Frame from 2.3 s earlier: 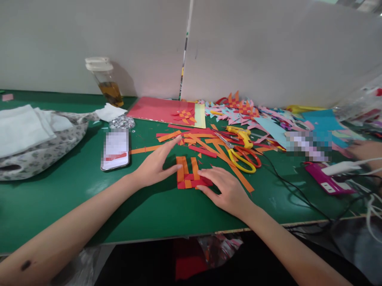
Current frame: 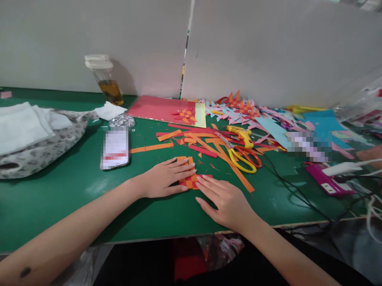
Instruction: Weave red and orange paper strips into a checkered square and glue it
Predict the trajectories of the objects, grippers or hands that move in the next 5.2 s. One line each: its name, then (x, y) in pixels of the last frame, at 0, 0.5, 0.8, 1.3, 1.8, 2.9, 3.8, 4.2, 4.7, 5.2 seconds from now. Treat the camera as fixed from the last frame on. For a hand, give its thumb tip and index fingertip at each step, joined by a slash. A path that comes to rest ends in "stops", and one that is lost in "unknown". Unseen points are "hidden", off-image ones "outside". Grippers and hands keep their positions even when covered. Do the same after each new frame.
right hand: (202, 198)/(195, 184) (200, 199)/(195, 185) (198, 195)/(191, 176) (194, 200)/(185, 177) (206, 188)/(200, 171) (202, 188)/(199, 177) (204, 196)/(199, 191) (202, 186)/(195, 182) (202, 187)/(195, 186) (191, 189)/(187, 178)

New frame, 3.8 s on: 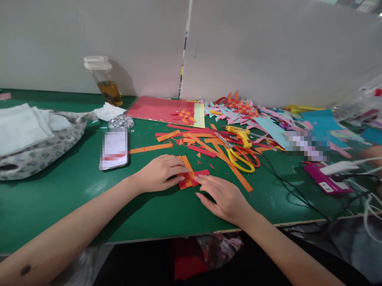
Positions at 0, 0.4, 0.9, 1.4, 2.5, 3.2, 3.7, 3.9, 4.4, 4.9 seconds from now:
left hand: (183, 180)/(190, 174) (183, 189)/(187, 182) (182, 189)/(186, 187) (177, 171)/(189, 161) (180, 169)/(182, 153) (181, 170)/(184, 154) (181, 169)/(183, 154) (181, 170)/(183, 154) (181, 169)/(183, 155) (181, 168)/(186, 158)
right hand: (202, 195)/(197, 190) (201, 186)/(194, 182) (200, 186)/(194, 186) (190, 188)/(186, 178) (188, 190)/(186, 183) (188, 197)/(182, 196) (188, 201)/(183, 199) (189, 202)/(187, 203) (191, 190)/(191, 191) (202, 181)/(197, 177)

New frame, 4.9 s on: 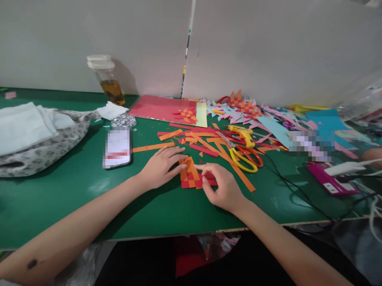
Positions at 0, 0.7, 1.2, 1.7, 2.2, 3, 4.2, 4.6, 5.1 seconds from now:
red paper strip: (204, 150) (204, 150) (204, 150) (210, 153) (206, 135) (195, 148) (171, 151) (174, 152) (177, 155)
left hand: (184, 167)/(188, 157) (190, 183)/(190, 157) (191, 184)/(190, 158) (185, 164)/(183, 158) (184, 163)/(184, 156) (182, 159)/(182, 156) (176, 150)/(176, 154) (180, 156)/(179, 159) (181, 159)/(179, 161)
right hand: (205, 180)/(200, 176) (209, 177)/(192, 166) (205, 172)/(199, 157) (213, 153)/(218, 153) (207, 145)/(211, 151) (193, 159)/(188, 159) (189, 167)/(185, 151) (191, 165)/(184, 157) (192, 165)/(183, 160)

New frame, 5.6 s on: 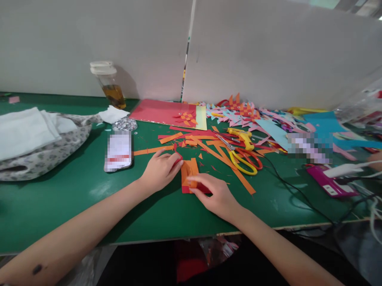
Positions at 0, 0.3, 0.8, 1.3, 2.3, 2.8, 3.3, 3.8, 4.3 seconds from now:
red paper strip: (177, 159) (178, 159) (179, 159) (200, 168) (191, 176) (192, 176) (196, 179) (191, 179) (191, 180)
left hand: (182, 162)/(179, 164) (182, 162)/(179, 164) (183, 162)/(179, 164) (188, 171)/(191, 173) (180, 172)/(169, 176) (180, 173)/(171, 173) (187, 190)/(187, 183) stops
right hand: (196, 187)/(188, 176) (196, 191)/(191, 195) (191, 206)/(187, 189) (210, 170)/(201, 155) (199, 172)/(201, 173) (199, 176)/(201, 174) (199, 177)/(202, 176) (193, 197)/(193, 187) (194, 201)/(191, 192)

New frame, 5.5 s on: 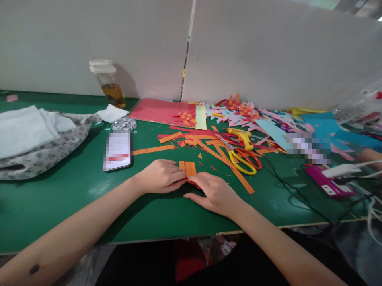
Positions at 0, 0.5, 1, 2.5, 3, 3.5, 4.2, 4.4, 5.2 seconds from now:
red and orange woven paper square: (189, 175) (206, 168) (198, 170) (191, 178) stops
red paper strip: hidden (218, 173) (193, 143) (186, 157) stops
left hand: (184, 182)/(188, 182) (160, 138)/(167, 135) (190, 171)/(190, 157) (181, 165)/(183, 163) (181, 172)/(177, 168) (180, 175)/(176, 170) (183, 167)/(184, 167) (185, 167)/(187, 168) (180, 188)/(185, 180)
right hand: (189, 195)/(188, 183) (208, 164)/(209, 155) (200, 168)/(204, 163) (193, 168)/(194, 168) (201, 160)/(201, 160) (193, 171)/(194, 173) (193, 171)/(192, 167) (194, 171)/(190, 166) (193, 172)/(192, 171)

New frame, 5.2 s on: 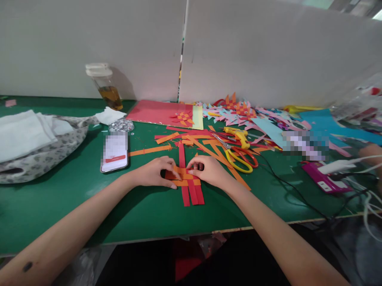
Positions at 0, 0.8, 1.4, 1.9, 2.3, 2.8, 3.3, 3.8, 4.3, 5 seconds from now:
red paper strip: (182, 155) (178, 156) (179, 152) (179, 155) (180, 156) (186, 165) (190, 171) (187, 185) (187, 187) (188, 189)
left hand: (176, 187)/(181, 180) (180, 180)/(180, 181) (183, 172)/(183, 166) (177, 163)/(179, 155) (178, 168)/(180, 151) (173, 171)/(186, 157) (178, 172)/(189, 157) (182, 180)/(187, 175) (180, 182)/(188, 180) (181, 181)/(183, 174)
right hand: (189, 171)/(188, 170) (190, 171)/(189, 171) (186, 177)/(183, 167) (187, 169)/(186, 167) (190, 168)/(192, 168) (191, 169)/(193, 167) (191, 170)/(193, 165) (191, 169)/(193, 165) (188, 167)/(192, 165) (192, 170)/(196, 165)

